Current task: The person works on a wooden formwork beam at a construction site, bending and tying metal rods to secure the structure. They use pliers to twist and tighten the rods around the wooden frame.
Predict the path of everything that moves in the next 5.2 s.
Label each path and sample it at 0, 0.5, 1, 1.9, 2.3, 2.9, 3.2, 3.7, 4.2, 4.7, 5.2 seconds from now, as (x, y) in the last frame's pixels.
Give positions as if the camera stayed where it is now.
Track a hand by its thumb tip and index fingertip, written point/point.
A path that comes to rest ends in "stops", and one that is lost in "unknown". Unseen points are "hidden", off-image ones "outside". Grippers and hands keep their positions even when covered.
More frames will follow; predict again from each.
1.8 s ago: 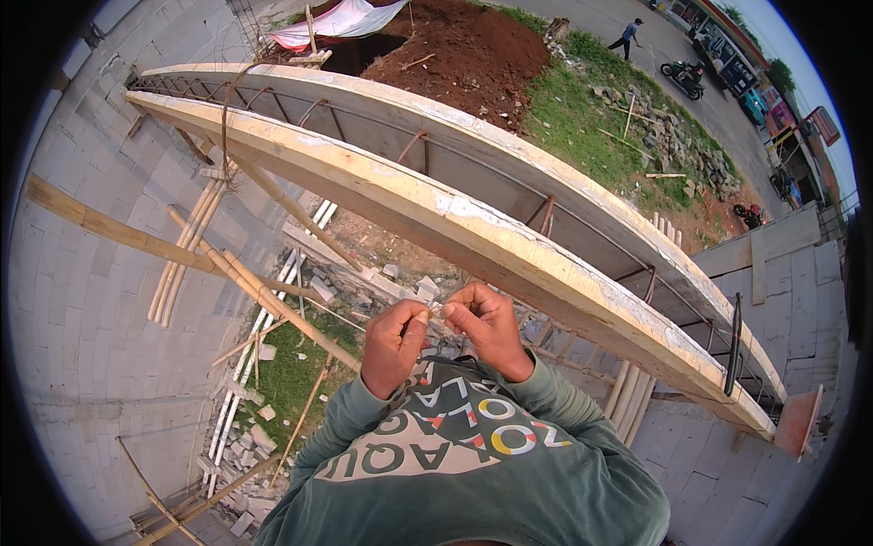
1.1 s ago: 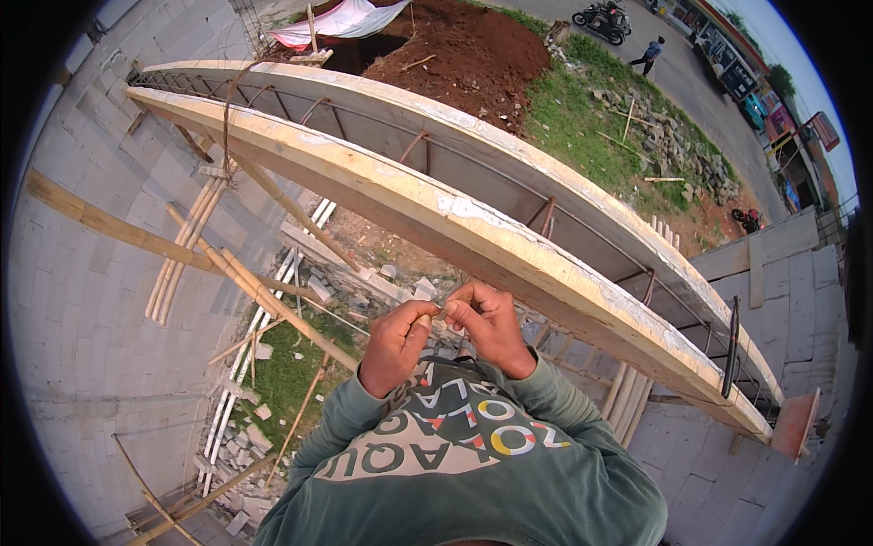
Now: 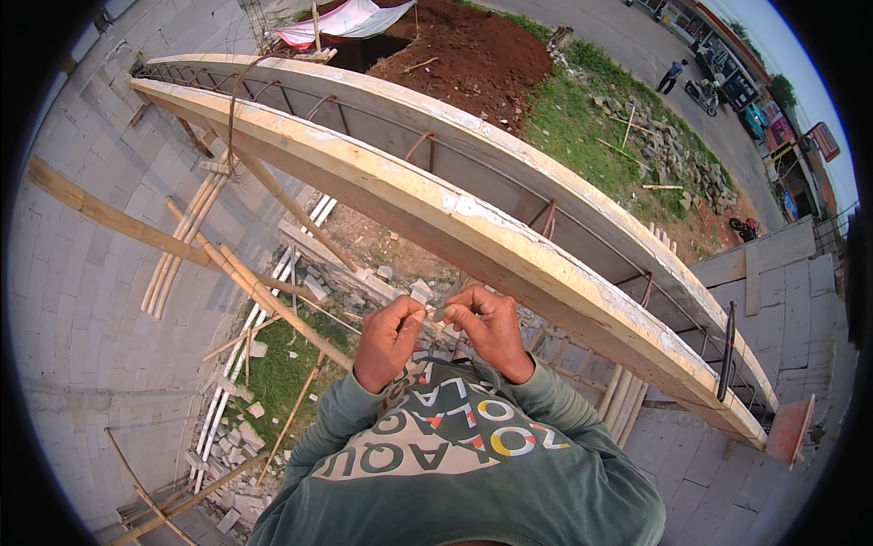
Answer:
thin metal tie wire: (434, 314) (439, 323) (429, 327) (438, 326) (429, 327) (433, 329) (439, 327) (436, 327) (443, 325) (433, 330) (448, 334)
left hand: (419, 313)/(419, 320) (431, 326)/(430, 324) (416, 333)/(417, 332) (416, 333)/(423, 327) (409, 333)/(415, 324) (414, 335)/(418, 334) (414, 339)/(422, 329) (411, 337)/(419, 327) (421, 338)/(426, 324) (401, 325)/(400, 319) (426, 355)/(427, 349)
right hand: (448, 307)/(449, 309) (448, 313)/(454, 305) (442, 340)/(441, 319) (442, 340)/(446, 330) (442, 333)/(453, 313) (448, 336)/(458, 322) (445, 334)/(458, 338) (448, 331)/(459, 325) (456, 332)/(465, 324) (471, 330)/(469, 308) (469, 338)/(467, 331)

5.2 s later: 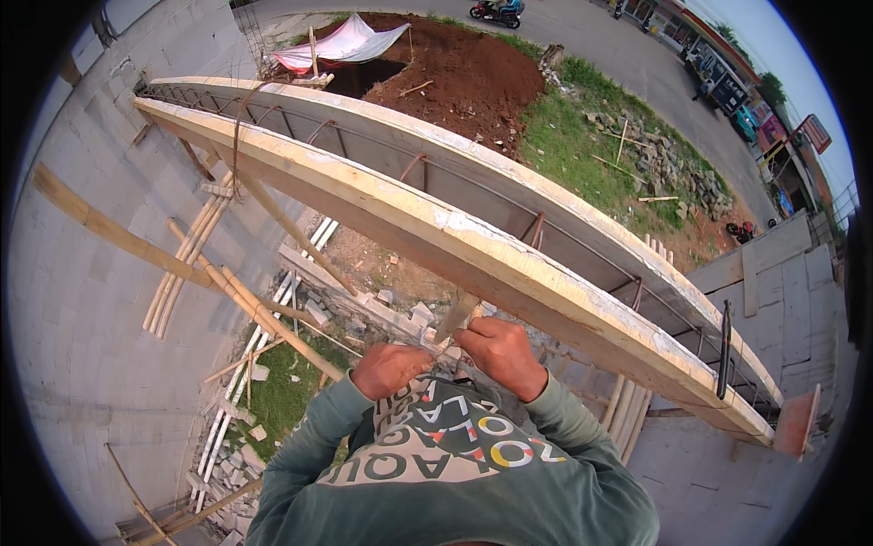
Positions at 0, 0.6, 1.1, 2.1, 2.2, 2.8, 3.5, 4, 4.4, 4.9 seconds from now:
thin metal tie wire: (445, 345) (439, 364) (448, 371) (457, 364) (456, 364) (455, 365) (459, 351) (462, 355) stops
right hand: (465, 349)/(463, 342) (459, 373)/(464, 374) (472, 380)/(478, 377) (485, 379)/(489, 373) (491, 379)/(492, 371) (496, 377)/(492, 369) (507, 367)/(495, 356) (499, 369)/(493, 361) (498, 363)/(495, 358) (498, 361)/(499, 361)

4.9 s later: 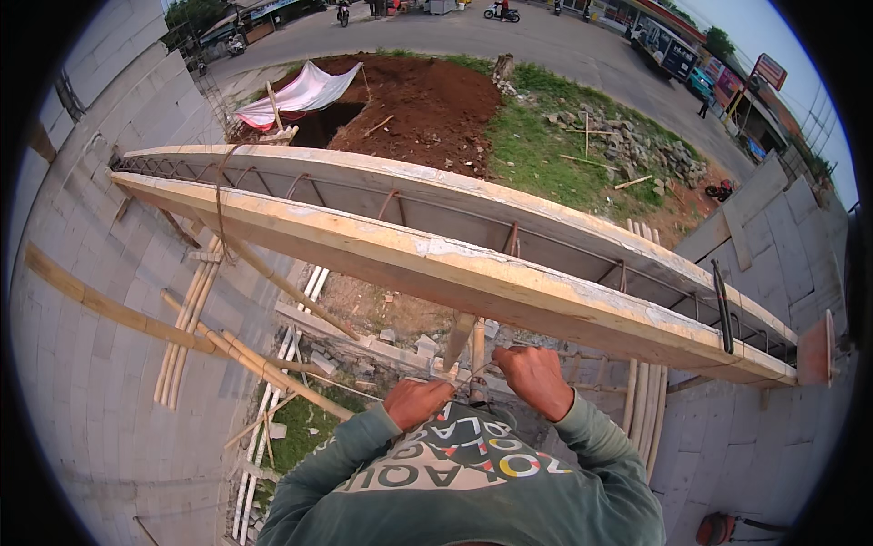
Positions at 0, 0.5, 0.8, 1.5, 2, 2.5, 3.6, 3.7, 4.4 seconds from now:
thin metal tie wire: (473, 374) (462, 381) (463, 380) (457, 385) (466, 386) (474, 374) (467, 381) (467, 381) (474, 380)
left hand: (442, 398)/(443, 393) (433, 388)/(434, 384) (437, 387)/(435, 388) (428, 371)/(426, 373) (429, 385)/(427, 384) (421, 374)/(418, 371) (424, 395)/(426, 406) (422, 395)/(424, 407) (437, 399)/(435, 400)
right hand: (503, 370)/(504, 370) (496, 390)/(499, 390) (498, 385)/(499, 382) (499, 396)/(498, 392) (513, 390)/(516, 389) (529, 377)/(534, 372) (506, 373)/(506, 367) stops

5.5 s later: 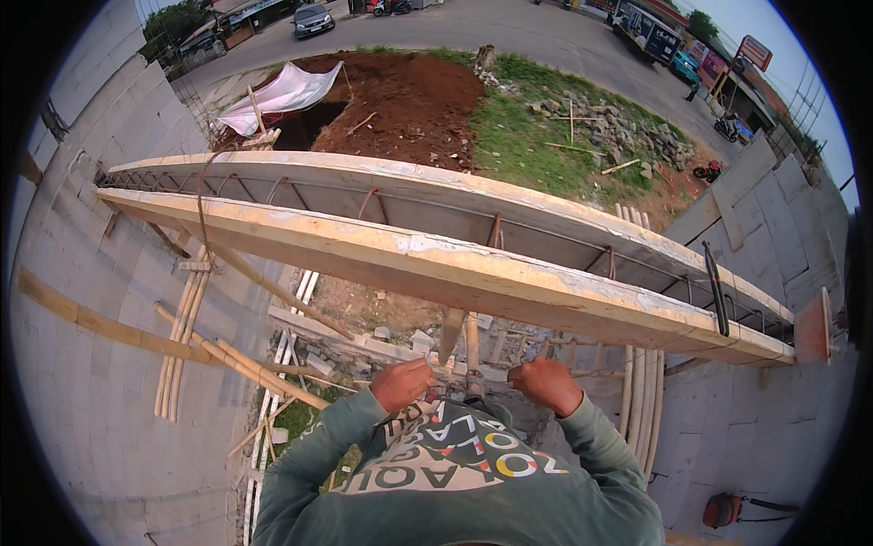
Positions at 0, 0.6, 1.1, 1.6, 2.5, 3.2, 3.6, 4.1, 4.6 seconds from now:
left hand: (430, 383)/(429, 381) (443, 397)/(440, 394) (433, 402)/(433, 398) (431, 386)/(431, 384) (414, 376)/(409, 374) (419, 370)/(412, 369) (425, 389)/(415, 386) (400, 361)/(387, 358) (406, 375)/(397, 376)
right hand: (510, 386)/(513, 383) (514, 380)/(517, 381) (523, 360)/(527, 362) (519, 377)/(525, 375) (499, 395)/(500, 392) (503, 415)/(502, 415) (522, 371)/(527, 374) (528, 387)/(532, 397) (507, 382)/(505, 380)

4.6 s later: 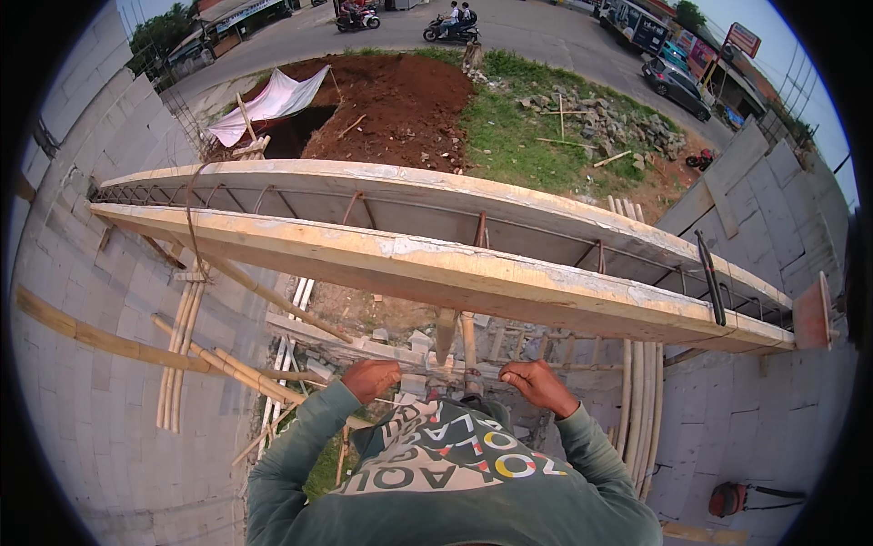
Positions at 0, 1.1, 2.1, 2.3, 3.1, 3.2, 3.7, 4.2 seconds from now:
thin metal tie wire: (452, 377) (454, 369) (458, 378) (476, 376) (469, 360) (471, 360) (485, 367) (537, 262)
left hand: (400, 377)/(392, 378) (395, 359)/(384, 355) (398, 356)/(383, 349) (408, 375)/(387, 368) (424, 345)/(392, 335) (424, 332)/(391, 324) (452, 319)/(445, 288) (549, 173)/(540, 172)
right hand: (501, 381)/(500, 379) (507, 376)/(508, 377) (519, 397)/(512, 411) (547, 361)/(536, 373) (521, 376)/(522, 378) (519, 386)/(518, 391) (549, 419)/(540, 422) (537, 346)/(529, 345)

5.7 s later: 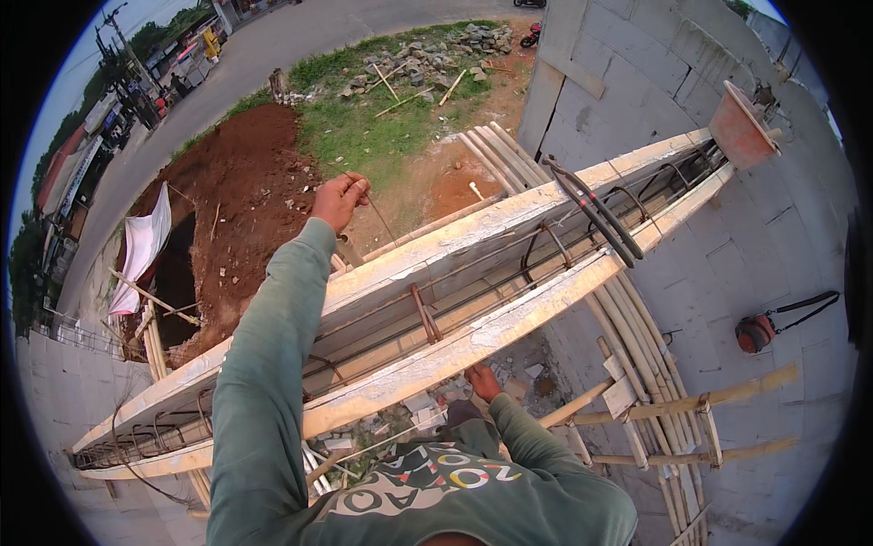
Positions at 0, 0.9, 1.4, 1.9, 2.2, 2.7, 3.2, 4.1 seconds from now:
thin metal tie wire: (389, 235) (423, 302) (446, 323) (447, 346) (451, 341) (440, 346) stops
left hand: (363, 181)/(367, 187) (353, 197)/(353, 192) (398, 262)/(404, 249) (424, 330)/(430, 325) (421, 314)/(435, 306) (410, 273)/(416, 264) (423, 324)/(429, 319) (438, 303)/(452, 298)
right hand: (466, 366)/(461, 366) (480, 381)/(478, 376) (480, 391)/(478, 384) (483, 411)/(487, 412) (462, 412)/(464, 407) (475, 433)/(473, 431) (460, 428)/(457, 423) (456, 425)/(455, 422)

